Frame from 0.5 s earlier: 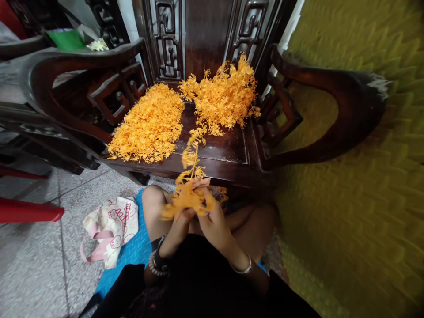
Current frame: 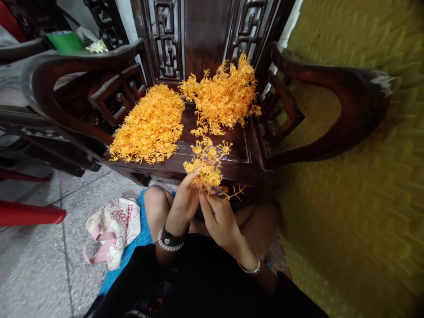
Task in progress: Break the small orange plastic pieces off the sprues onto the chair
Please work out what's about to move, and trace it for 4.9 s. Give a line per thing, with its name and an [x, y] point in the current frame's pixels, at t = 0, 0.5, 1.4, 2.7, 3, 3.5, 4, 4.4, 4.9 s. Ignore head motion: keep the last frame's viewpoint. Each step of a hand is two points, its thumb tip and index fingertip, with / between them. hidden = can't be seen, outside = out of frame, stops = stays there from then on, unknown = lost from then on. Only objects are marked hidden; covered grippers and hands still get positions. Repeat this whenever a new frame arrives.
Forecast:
orange plastic sprue: [208, 168] [215, 176] [169, 217] [183, 215] [178, 230] [184, 275] [210, 290] [222, 299] [210, 300]
left hand: [200, 171]/[207, 172] [205, 201]/[215, 190] [103, 190]/[143, 202] [159, 181]/[172, 187] [118, 183]/[152, 211] [95, 219]/[139, 259] [133, 257]/[155, 280] [142, 310]/[162, 286] unknown
right hand: [201, 196]/[200, 212] [212, 187]/[214, 210] [184, 229]/[204, 247] [193, 205]/[196, 224] [188, 238]/[211, 250] [201, 281]/[230, 290] [219, 290]/[250, 295] [229, 308]/[255, 299] [232, 301]/[252, 295]

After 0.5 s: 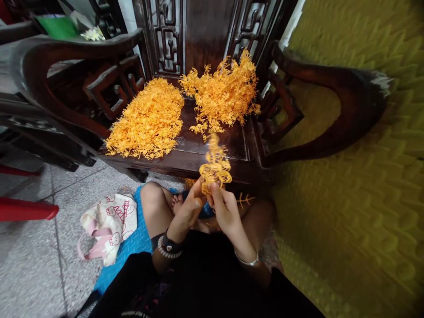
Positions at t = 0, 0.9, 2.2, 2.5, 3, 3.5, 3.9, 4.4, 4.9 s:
orange plastic sprue: [215, 172] [170, 211] [184, 210] [180, 225] [187, 268] [213, 282] [224, 290] [211, 292] [215, 216]
left hand: [206, 196]/[215, 186] [104, 184]/[145, 196] [161, 176]/[173, 182] [119, 176]/[153, 206] [97, 211]/[142, 252] [140, 249]/[159, 273] [150, 302]/[167, 279] unknown
right hand: [212, 183]/[214, 206] [184, 224]/[204, 242] [194, 200]/[197, 219] [189, 233]/[211, 244] [202, 274]/[230, 283] [220, 282]/[249, 287] [230, 299]/[253, 291] [233, 292]/[250, 287] [232, 210]/[238, 228]

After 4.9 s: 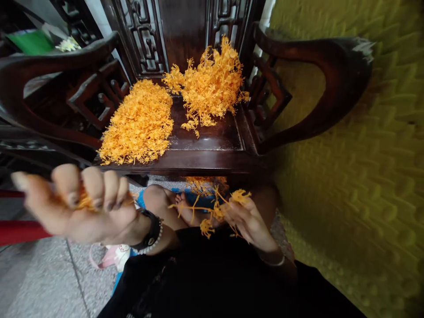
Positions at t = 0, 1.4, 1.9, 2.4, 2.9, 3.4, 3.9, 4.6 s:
orange plastic sprue: [213, 210] [207, 197] [182, 185] [173, 211] [185, 196] [196, 180] [197, 180] [191, 181]
handful of small orange plastic pieces: hidden [150, 173] [164, 184] hidden hidden hidden hidden hidden
right hand: [229, 201]/[238, 218] [209, 212]/[207, 212] [175, 198]/[173, 183] [175, 204]/[183, 214] unknown

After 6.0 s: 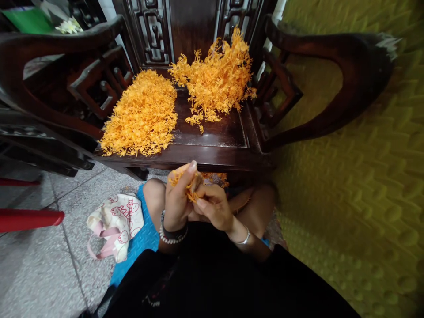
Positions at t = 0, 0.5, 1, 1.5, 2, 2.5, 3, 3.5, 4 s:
orange plastic sprue: [191, 188] [196, 182] [202, 160] [197, 147] [197, 163] [204, 229] [284, 184] hidden hidden
left hand: [194, 161]/[189, 185] [173, 138]/[177, 175] [149, 131]/[156, 153] [144, 89]/[134, 93] [209, 180]/[212, 151] [190, 228]/[185, 234] [142, 150]/[143, 158] [130, 89]/[122, 89] [137, 97]/[115, 74]
right hand: [195, 197]/[202, 207] [211, 183]/[216, 194] [218, 156]/[219, 172] [214, 149]/[207, 160] [205, 157]/[204, 169] [209, 224]/[232, 230] [286, 175]/[294, 201] [269, 223]/[265, 227] [262, 234]/[258, 226]

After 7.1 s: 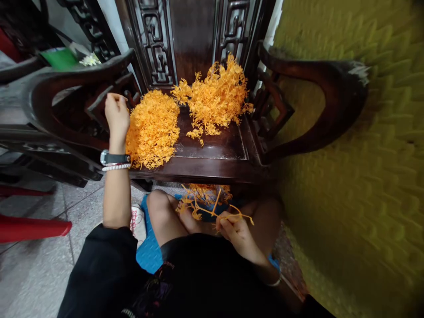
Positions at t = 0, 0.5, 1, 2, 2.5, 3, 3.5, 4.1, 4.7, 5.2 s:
orange plastic sprue: [212, 212] [215, 195] [213, 197] [206, 237] [238, 211] [226, 198] [209, 209] [206, 218] [201, 202] [204, 198]
left hand: [119, 98]/[121, 100] [146, 112]/[137, 104] [190, 185]/[191, 168] [127, 205]/[143, 216] [101, 190]/[110, 194] [177, 202]/[201, 203] unknown
right hand: [221, 216]/[218, 230] [225, 202]/[220, 215] [219, 206]/[210, 217] [226, 238]/[233, 262] [261, 215]/[261, 236] [248, 210]/[240, 225] [218, 220]/[205, 206] [217, 237]/[202, 217] [221, 199]/[217, 200] [216, 206]/[213, 204]

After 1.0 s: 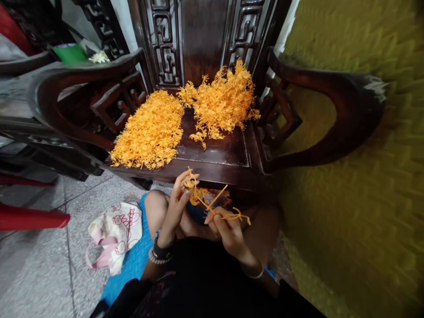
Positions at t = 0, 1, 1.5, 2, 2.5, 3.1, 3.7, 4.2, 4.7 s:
orange plastic sprue: [211, 205] [200, 248] [236, 221] [224, 207] [206, 216] [202, 226] [199, 209] stops
left hand: [188, 190]/[191, 172] [122, 210]/[138, 221] [98, 190]/[107, 194] [173, 207]/[199, 209] unknown
right hand: [216, 215]/[206, 224] [221, 250]/[227, 276] [260, 228]/[258, 251] [246, 222]/[237, 237] [214, 229]/[203, 213] [212, 248]/[198, 224] [219, 208]/[215, 209] [213, 215]/[210, 212] [211, 227]/[215, 233]

